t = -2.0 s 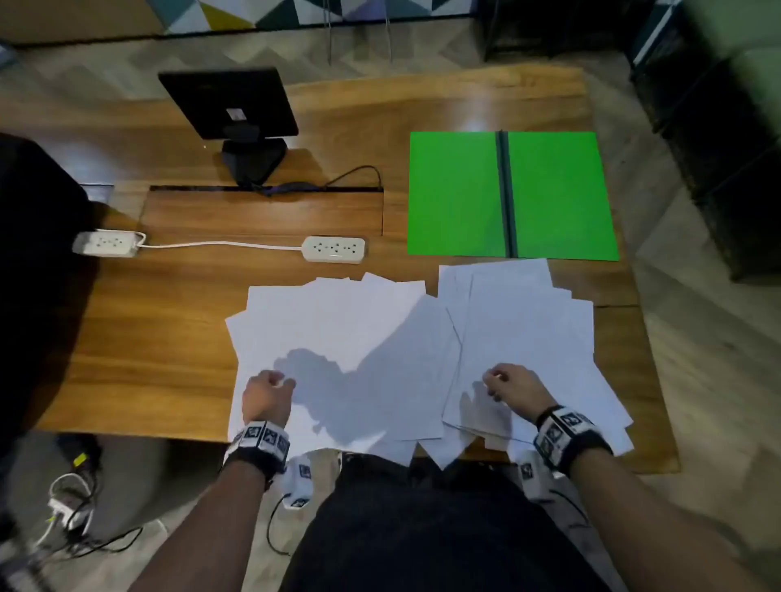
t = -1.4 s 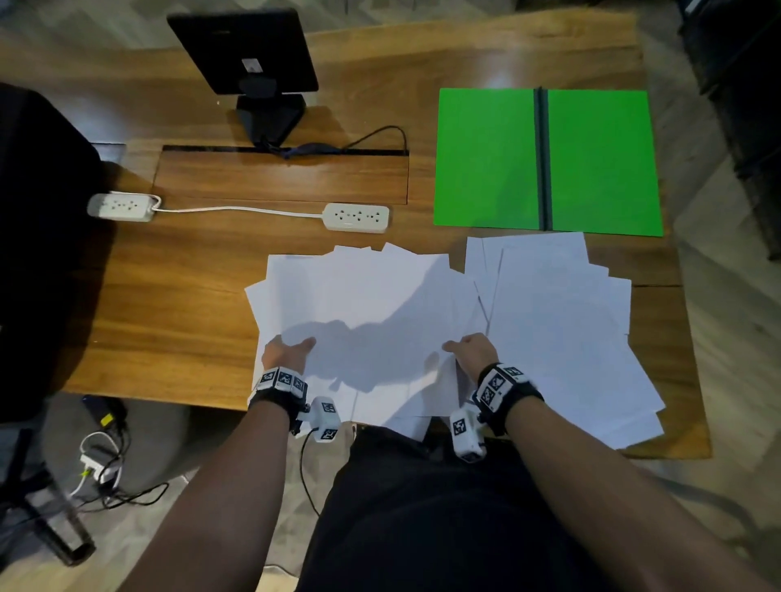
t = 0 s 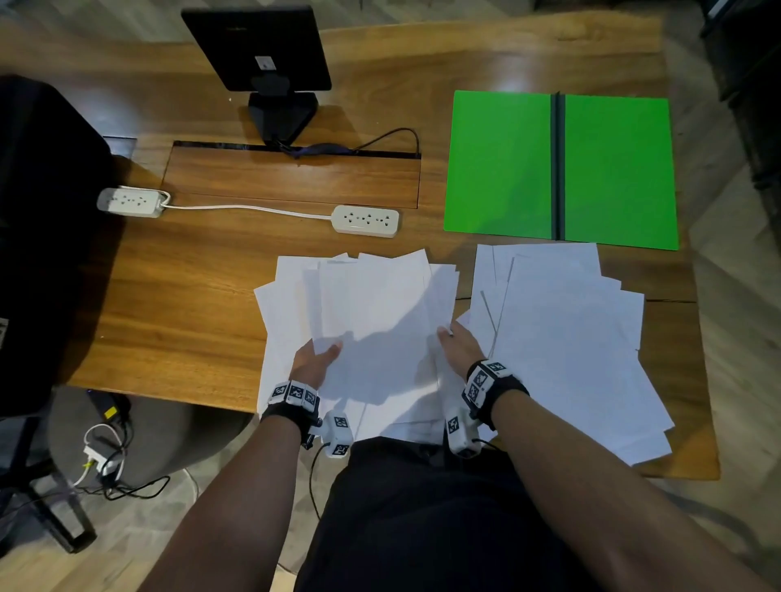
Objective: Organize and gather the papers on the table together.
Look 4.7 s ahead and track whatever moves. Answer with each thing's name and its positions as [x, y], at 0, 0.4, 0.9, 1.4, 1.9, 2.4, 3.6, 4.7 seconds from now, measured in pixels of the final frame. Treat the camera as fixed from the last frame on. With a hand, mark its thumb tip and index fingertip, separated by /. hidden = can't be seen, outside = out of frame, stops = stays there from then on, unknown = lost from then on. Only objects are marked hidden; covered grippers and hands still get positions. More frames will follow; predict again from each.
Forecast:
stack of white papers: [384, 342] [384, 339] [379, 343] [380, 343] [374, 337] [385, 346] [381, 343] [416, 349]
left hand: [340, 340]/[333, 344] [352, 350]/[341, 345] [298, 346]/[270, 343] [289, 334]/[288, 350] [301, 312]/[316, 350] [333, 348]/[317, 356] [330, 354]/[325, 353] [332, 356]/[319, 356]
right hand: [442, 329]/[443, 328] [412, 346]/[427, 339] [454, 349]/[447, 334] [464, 354]/[452, 341] [408, 345]/[410, 326] [442, 345]/[457, 343] [441, 334]/[432, 333] [560, 349]/[629, 358]

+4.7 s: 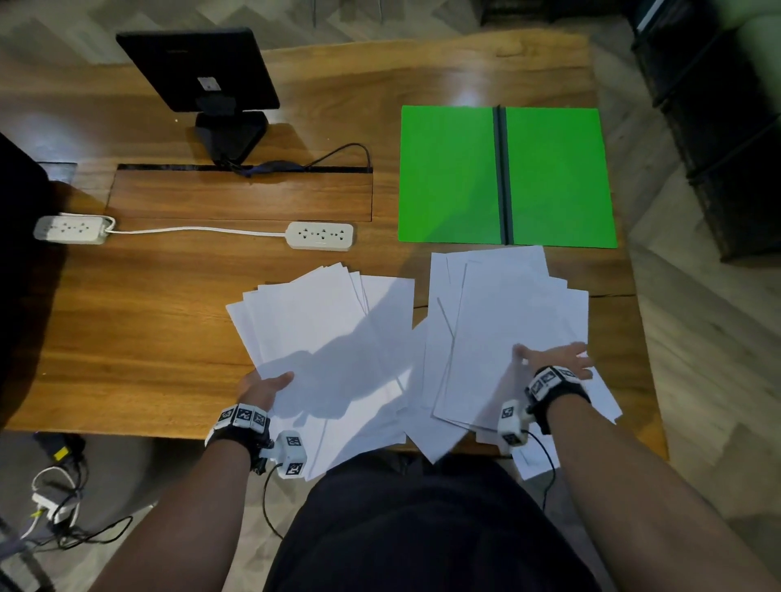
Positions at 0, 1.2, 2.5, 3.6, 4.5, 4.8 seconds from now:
right hand: [516, 350]/[580, 353] [555, 341]/[562, 344] [565, 355]/[592, 335] [470, 339]/[469, 334] [485, 361]/[501, 365] [493, 363]/[500, 359]

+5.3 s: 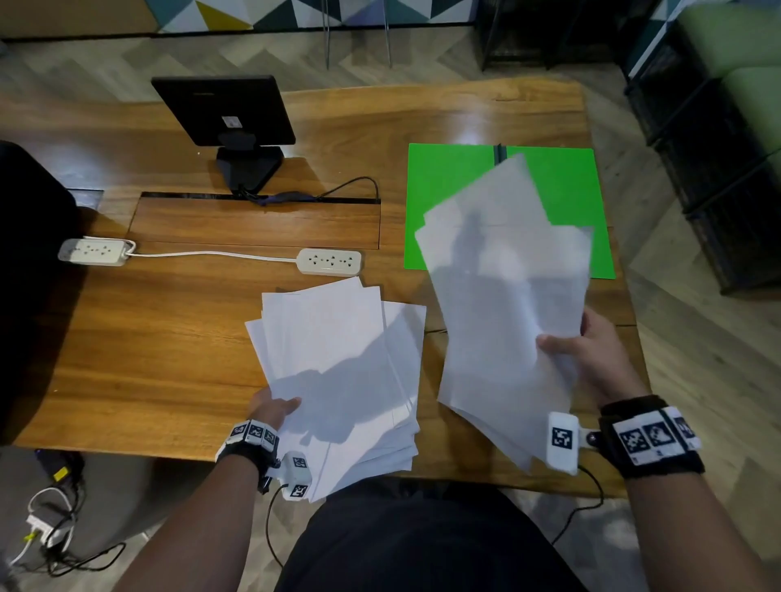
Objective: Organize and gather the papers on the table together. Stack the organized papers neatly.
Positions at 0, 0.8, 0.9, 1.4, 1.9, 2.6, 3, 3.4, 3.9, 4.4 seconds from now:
stack of white papers: [360, 372] [341, 375] [341, 376] [347, 376] [370, 304] [423, 315] [420, 316] [420, 317] [422, 310] [431, 316]
left hand: [300, 402]/[281, 396] [294, 360]/[296, 382] [306, 379]/[296, 380] [318, 390]/[307, 388] [341, 354]/[330, 360] [381, 339]/[368, 309] [381, 341]/[371, 310] [377, 336]/[357, 297] [386, 339]/[371, 316] [386, 341]/[373, 303]
right hand: [540, 345]/[544, 313] [390, 372]/[412, 367] [388, 370]/[403, 369] [399, 374]/[406, 370] [435, 341]/[435, 334] [460, 342]/[470, 313] [453, 342]/[463, 307] [459, 337]/[479, 292] [459, 340]/[460, 322] [481, 332]/[492, 297]

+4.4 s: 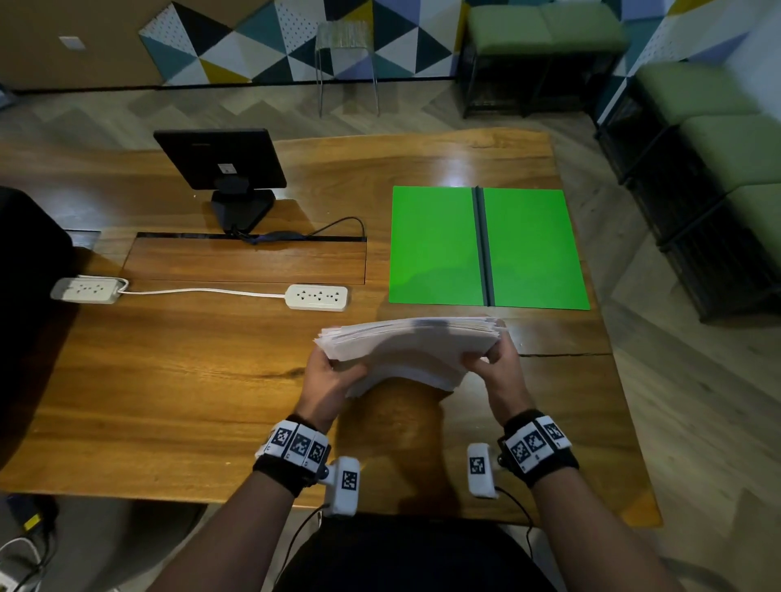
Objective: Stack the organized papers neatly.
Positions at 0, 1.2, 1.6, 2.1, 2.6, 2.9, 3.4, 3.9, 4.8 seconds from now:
stack of white papers: [410, 348] [410, 344] [415, 337] [416, 337] [414, 339] [419, 335] [420, 352] stops
left hand: [368, 373]/[356, 336] [349, 312]/[350, 311] [383, 353]/[357, 322] [376, 356]/[356, 318] [377, 348]/[360, 313] [373, 347]/[367, 324] [375, 376]/[363, 341] [379, 379]/[365, 345] [381, 371]/[368, 340]
right hand: [458, 363]/[468, 329] [491, 315]/[474, 307] [430, 354]/[463, 323] [450, 354]/[473, 323] [450, 347]/[474, 303] [457, 341]/[461, 323] [461, 381]/[473, 349] [454, 389]/[457, 356] [464, 371]/[477, 329]

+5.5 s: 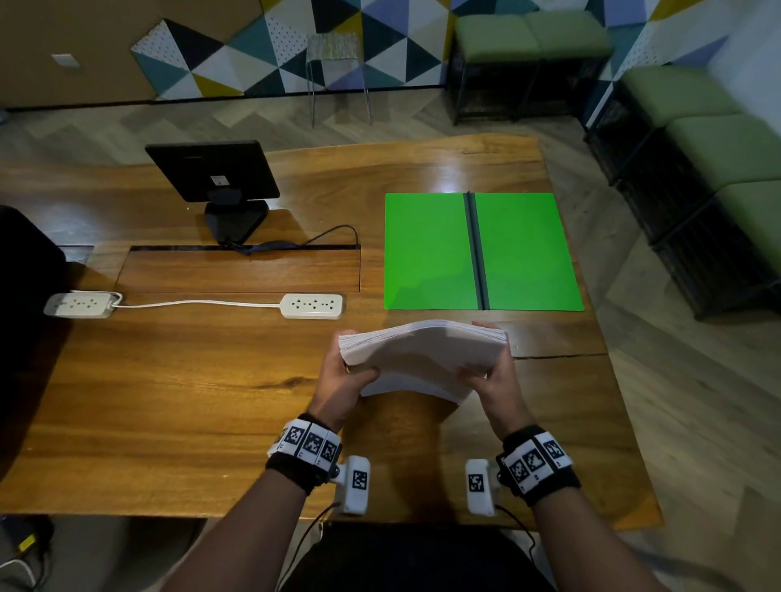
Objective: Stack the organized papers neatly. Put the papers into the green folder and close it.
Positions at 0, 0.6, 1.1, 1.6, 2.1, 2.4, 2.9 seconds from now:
stack of white papers: [421, 355] [414, 341] [440, 331] [538, 237] [521, 253] stops
left hand: [377, 375]/[366, 342] [383, 355]/[380, 349] [410, 329]/[402, 323] [397, 340]/[391, 334] [409, 313]/[385, 312] [415, 300]/[395, 310] [410, 283]/[390, 276]
right hand: [456, 376]/[472, 334] [448, 354]/[451, 339] [491, 382]/[490, 356] [569, 281]/[569, 267] [550, 288]/[571, 269] stops

